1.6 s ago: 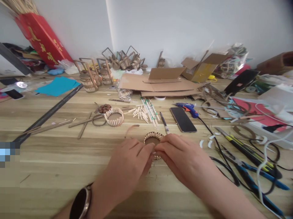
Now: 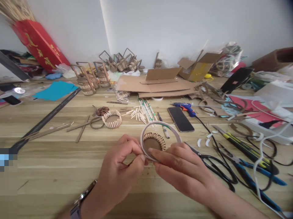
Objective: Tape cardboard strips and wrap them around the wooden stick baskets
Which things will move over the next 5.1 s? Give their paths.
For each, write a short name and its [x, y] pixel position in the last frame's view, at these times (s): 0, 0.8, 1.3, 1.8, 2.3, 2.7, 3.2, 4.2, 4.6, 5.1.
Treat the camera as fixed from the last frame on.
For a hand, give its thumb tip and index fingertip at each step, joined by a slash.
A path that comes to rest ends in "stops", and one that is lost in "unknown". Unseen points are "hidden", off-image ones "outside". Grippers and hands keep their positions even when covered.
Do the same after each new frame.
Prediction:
thin roll of white tape: [160, 141] [168, 129] stops
black scissors: [213, 165] [213, 165] [213, 165] [209, 165] [211, 170] [186, 178] [179, 178] [207, 157] [201, 159] [201, 159]
short taped cardboard piece: [146, 159] [137, 142] [154, 153] [145, 140] [141, 139] [145, 146] [149, 152] [132, 134] [154, 158] [150, 157]
left hand: [141, 153]/[146, 165] [139, 137]/[137, 131] [153, 154]/[154, 152] [141, 143]/[147, 140] [140, 149]/[148, 139] [143, 156]/[154, 143] [146, 165]/[158, 148] [130, 139]/[138, 139] [150, 157]/[146, 161] [142, 156]/[144, 159]
right hand: [164, 170]/[151, 170] [168, 129]/[164, 130] [155, 149]/[159, 158] [211, 163]/[206, 161] [211, 176]/[201, 157] [182, 182]/[171, 174] [171, 190]/[172, 182] [208, 157]/[199, 148] [164, 158]/[161, 156] [157, 156]/[159, 163]

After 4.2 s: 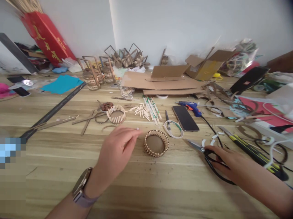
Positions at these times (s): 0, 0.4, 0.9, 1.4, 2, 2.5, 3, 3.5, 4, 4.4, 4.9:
short taped cardboard piece: [138, 130] [159, 155] [154, 153] [157, 153] [157, 156] stops
left hand: [135, 135]/[143, 135] [154, 153]/[150, 157] [146, 152]/[148, 155] [145, 152]/[149, 153] [154, 158]/[154, 161] [152, 158]/[152, 161] [151, 157]/[154, 161] [150, 156]/[152, 163] stops
right hand: [212, 158]/[203, 148] [169, 156]/[165, 153] [161, 153]/[163, 160] [163, 152]/[163, 158] [161, 155]/[161, 163] [160, 154]/[161, 160] [161, 153]/[158, 158] [160, 153]/[157, 157] [160, 153]/[158, 158] [160, 153]/[157, 157] [161, 152]/[157, 160]

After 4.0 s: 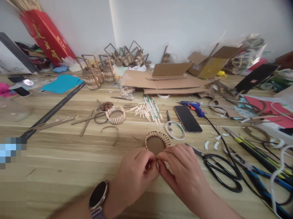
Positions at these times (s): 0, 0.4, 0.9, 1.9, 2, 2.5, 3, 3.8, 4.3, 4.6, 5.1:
short taped cardboard piece: [157, 159] [156, 158] [157, 159] [157, 159] [157, 160] [157, 159] [155, 156] [151, 149] [152, 151] [153, 153] [162, 164]
white tape backing piece: hidden hidden hidden hidden hidden hidden [164, 161] [231, 132] hidden hidden hidden
left hand: [152, 160]/[154, 168] [150, 158]/[153, 168] [152, 159]/[153, 168] [150, 160]/[152, 169] [151, 160]/[152, 169] [150, 162]/[151, 170] [149, 156]/[150, 160] [147, 148]/[147, 152] [149, 150]/[148, 155] [151, 153]/[148, 158] [148, 153]/[153, 149]
right hand: [160, 157]/[158, 162] [160, 157]/[158, 161] [161, 156]/[157, 163] [160, 157]/[157, 164] [160, 157]/[158, 165] [162, 158]/[159, 165] [171, 158]/[170, 167] [241, 135]/[237, 137] [169, 167]/[163, 167] [166, 161]/[161, 160] [172, 163]/[174, 171]

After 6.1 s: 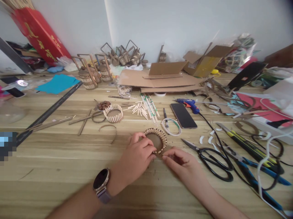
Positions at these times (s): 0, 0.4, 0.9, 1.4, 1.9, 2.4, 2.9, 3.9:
right hand: [162, 156]/[162, 160] [163, 156]/[163, 159] [163, 153]/[163, 158] [167, 149]/[170, 155] [156, 152]/[159, 152] [157, 150]/[159, 153] [160, 150]/[160, 153] [159, 153]/[157, 153]

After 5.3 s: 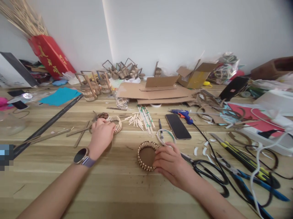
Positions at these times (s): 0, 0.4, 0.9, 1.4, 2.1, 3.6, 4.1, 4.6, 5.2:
round wooden stick basket: [149, 156] [164, 137] [164, 133] [148, 113] stops
round wooden stick basket: [113, 125] [130, 143] [147, 165] [148, 160] [148, 158] [145, 150] stops
long cardboard strip: hidden hidden hidden hidden hidden [178, 213] [158, 176] [152, 178] [149, 183]
left hand: [115, 127]/[116, 130] [129, 151]/[130, 155] [146, 180]/[147, 183] [150, 174]/[151, 176] [151, 175]/[154, 172] [144, 198]/[152, 193] [139, 179]/[146, 176] [124, 183]/[133, 179] [105, 187]/[116, 177]
right hand: [156, 165]/[153, 167] [168, 147]/[166, 147] [166, 141]/[164, 141] [148, 117]/[148, 118] [196, 106]/[197, 103] [211, 195]/[231, 212] [181, 177]/[161, 169] [174, 177]/[172, 183] [177, 178]/[179, 185]

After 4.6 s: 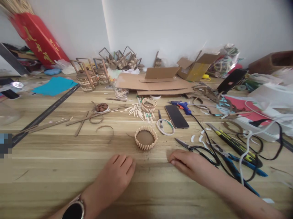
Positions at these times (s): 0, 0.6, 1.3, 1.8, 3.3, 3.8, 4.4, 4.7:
thin roll of white tape: [165, 127] [165, 127] [165, 127] [170, 143] [193, 213] [174, 186] [156, 185] [156, 183]
long cardboard strip: [152, 162] [149, 167] [159, 165] [155, 166] [153, 172] [147, 169] [136, 171] [135, 170]
left hand: [126, 167]/[134, 163] [109, 170]/[118, 162] [145, 188]/[147, 174] [138, 178]/[144, 168] [154, 210]/[147, 180] [145, 209]/[142, 181] [141, 206]/[140, 180] [140, 204]/[141, 181]
right hand: [173, 160]/[171, 166] [175, 162]/[176, 167] [171, 138]/[172, 138] [171, 153]/[172, 158] [163, 185]/[172, 195] [154, 169]/[163, 174] [139, 169]/[141, 176] [139, 168]/[140, 174]

